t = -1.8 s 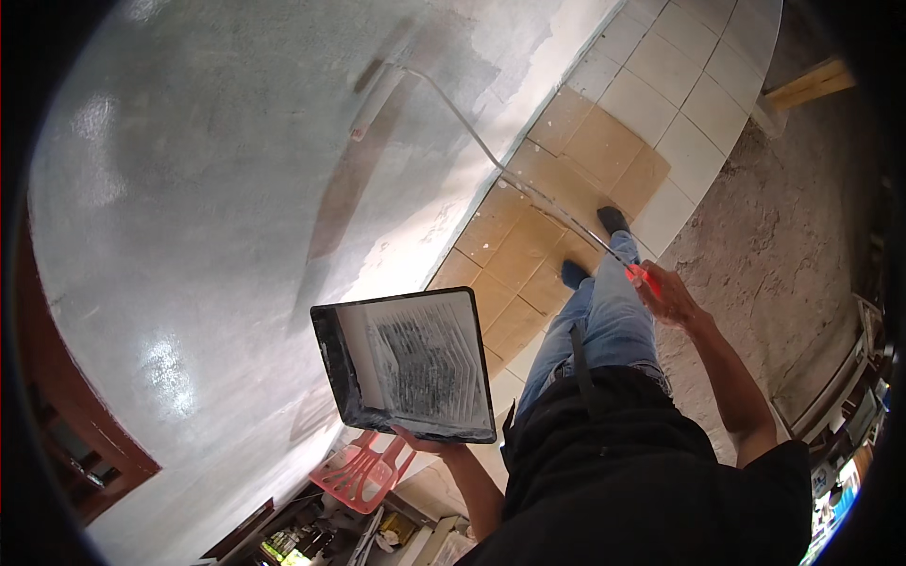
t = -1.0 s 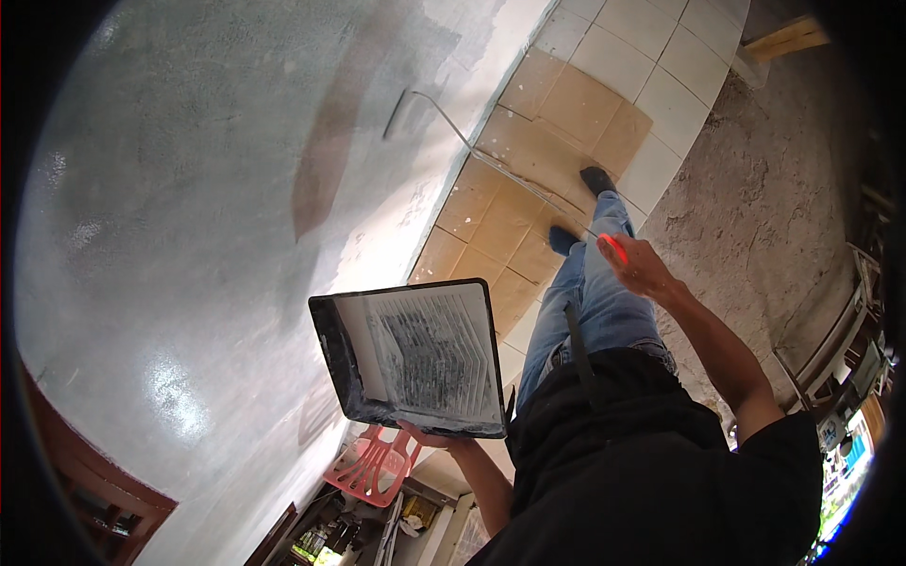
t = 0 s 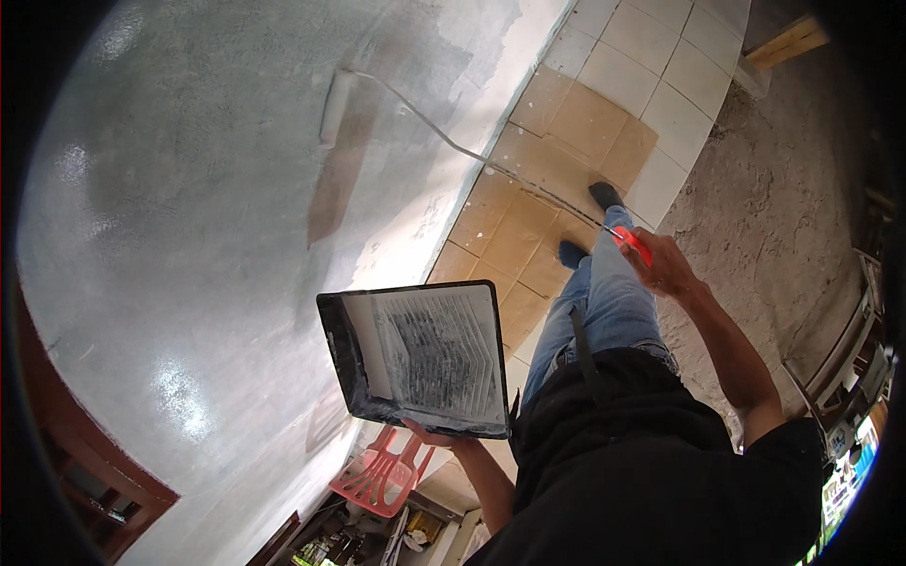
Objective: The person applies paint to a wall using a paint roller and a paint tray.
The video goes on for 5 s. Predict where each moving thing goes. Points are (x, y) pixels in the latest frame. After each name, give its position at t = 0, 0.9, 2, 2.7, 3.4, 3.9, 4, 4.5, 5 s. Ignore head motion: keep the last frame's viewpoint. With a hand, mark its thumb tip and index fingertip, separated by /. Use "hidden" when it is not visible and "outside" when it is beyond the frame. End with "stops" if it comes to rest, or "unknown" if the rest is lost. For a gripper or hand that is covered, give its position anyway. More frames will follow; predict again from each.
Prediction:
long paint roller with orange handle: (478, 158) (448, 158) (529, 163) (507, 165) (492, 165) (519, 175) (508, 175) (495, 174) (493, 177)
right hand: (622, 246)/(628, 241) (595, 247)/(598, 235) (609, 227)/(617, 229) (609, 238)/(610, 238) (604, 248)/(607, 246) (602, 242)/(607, 241) (600, 249)/(605, 246) (593, 249)/(596, 243) (594, 254)/(598, 247)

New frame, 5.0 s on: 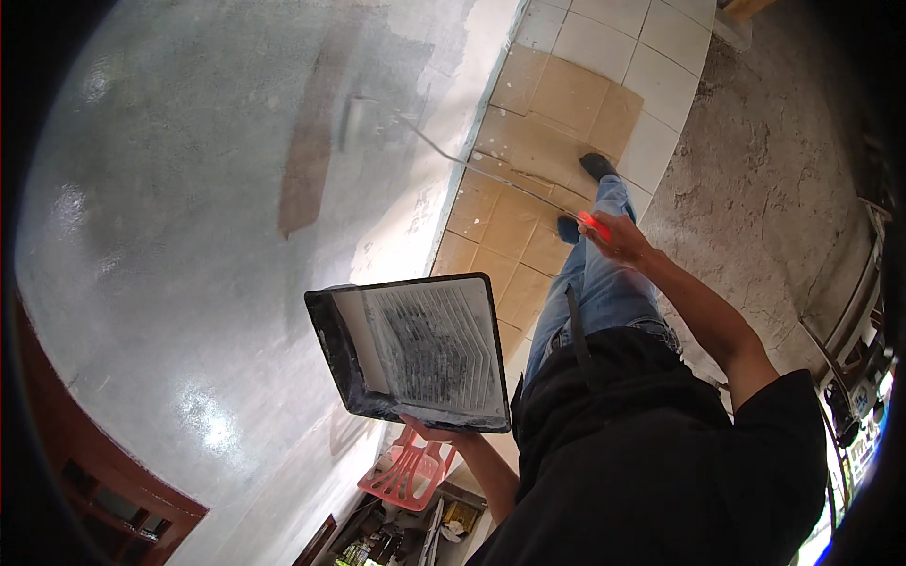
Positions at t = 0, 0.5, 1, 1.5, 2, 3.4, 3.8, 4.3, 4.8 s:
long paint roller with orange handle: (467, 166) (482, 165) (503, 156) (479, 156) (493, 159) (490, 172) (487, 167) (488, 160) (392, 158)
right hand: (580, 230)/(586, 222) (579, 223)/(586, 217) (581, 204)/(593, 210) (588, 218)/(596, 221) (580, 208)/(594, 216) (571, 227)/(582, 233) (575, 221)/(591, 232) (586, 215)/(597, 220) (584, 243)/(589, 231)

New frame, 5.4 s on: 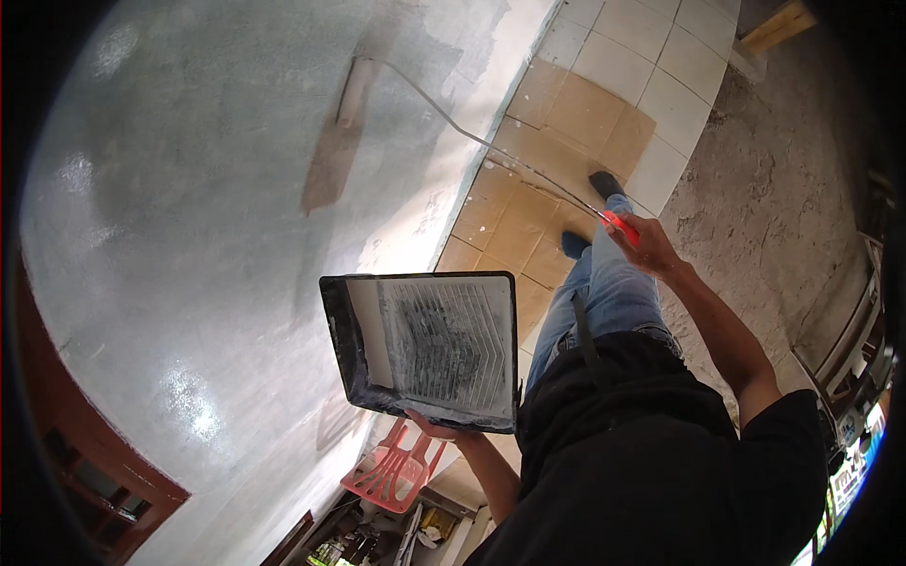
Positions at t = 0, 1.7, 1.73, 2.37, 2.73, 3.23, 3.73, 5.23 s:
long paint roller with orange handle: (484, 143) (524, 147) (523, 147) (512, 153) (497, 158) (482, 154) (457, 174) (499, 168)
right hand: (608, 228)/(612, 224) (598, 198)/(610, 206) (596, 201)/(609, 208) (603, 224)/(609, 226) (606, 239)/(611, 238) (598, 231)/(603, 224) (587, 246)/(593, 235) (593, 232)/(601, 228)

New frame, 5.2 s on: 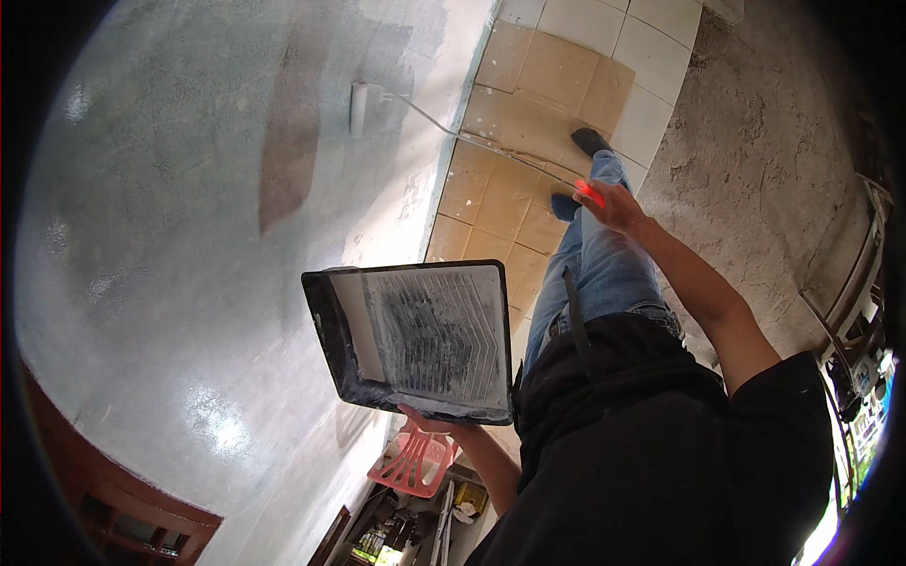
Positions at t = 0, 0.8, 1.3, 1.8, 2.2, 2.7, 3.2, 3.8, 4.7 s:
long paint roller with orange handle: (470, 143) (489, 127) (466, 119) (484, 110) (375, 83) (422, 76) (241, 91) (216, 109) (177, 86)
black paint tray: hidden (418, 338) (417, 338) (415, 334) (415, 332) (416, 334) (406, 334) (406, 340) (399, 349)
right hand: (579, 198)/(587, 191) (562, 174)/(577, 182) (595, 185)/(601, 186) (597, 169)/(609, 177) (585, 164)/(588, 163) (594, 154)/(593, 153) (490, 115)/(494, 114) (456, 119)/(465, 120) (411, 89)/(422, 98)

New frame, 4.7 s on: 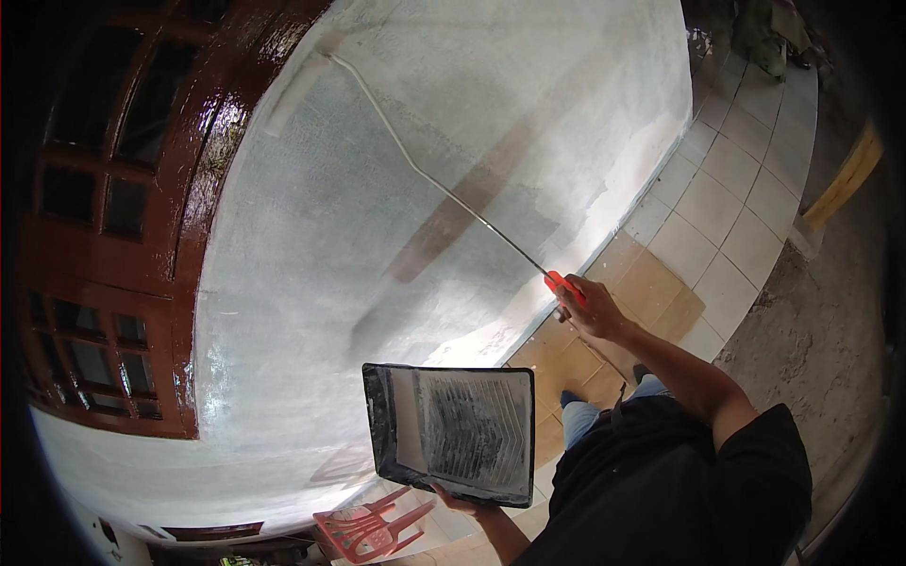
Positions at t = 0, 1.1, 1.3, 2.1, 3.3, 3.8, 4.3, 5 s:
long paint roller with orange handle: (436, 184) (509, 212) (479, 178) (480, 195) (578, 268) (567, 256) (586, 270) (586, 275)
right hand: (560, 291)/(560, 295) (604, 307)/(602, 311) (589, 280)/(587, 280) (597, 281)/(604, 280) (647, 341)/(651, 341) (637, 328)/(640, 328) (651, 342)/(652, 342) (649, 348)/(653, 350)

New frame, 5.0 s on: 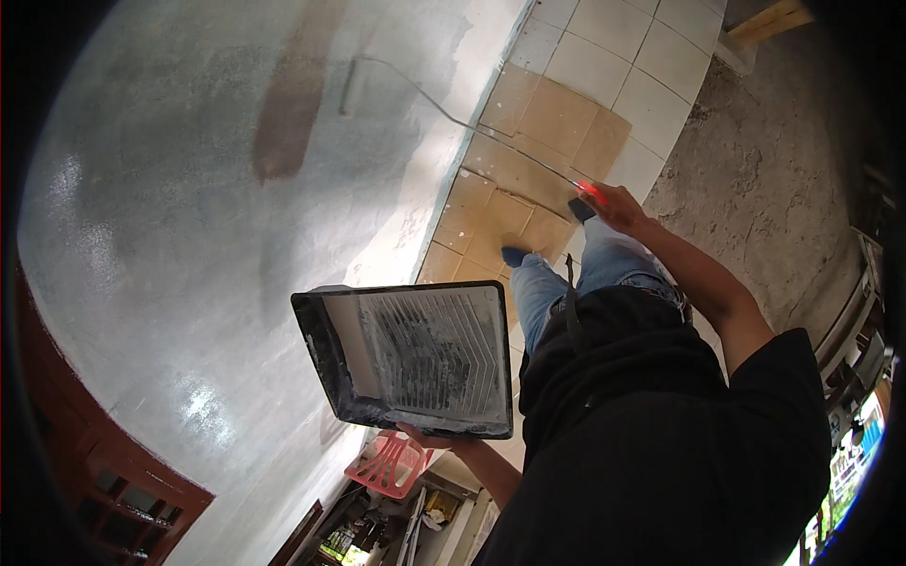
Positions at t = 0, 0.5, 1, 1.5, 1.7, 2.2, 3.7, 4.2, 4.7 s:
long paint roller with orange handle: (474, 129) (491, 132) (499, 139) (508, 148) (511, 148) (480, 148) (449, 162) (424, 174) (450, 224)
black paint tray: (408, 359) (404, 358) (410, 359) (410, 358) (412, 357) (437, 347) (428, 339) (413, 348) (405, 352)
left hand: (404, 430)/(397, 403) (400, 431)/(395, 399) (408, 430)/(399, 403) (408, 429)/(404, 400) (417, 430)/(403, 404) (418, 423)/(421, 395) (431, 414)/(429, 386) (420, 411)/(418, 381) (418, 410)/(416, 378)
right hand: (582, 194)/(587, 193) (582, 189)/(591, 191) (575, 192)/(590, 196) (565, 178)/(593, 202) (546, 169)/(579, 194) (533, 165)/(564, 186) (527, 174)/(557, 193) (669, 275)/(666, 266) (669, 277)/(678, 262)

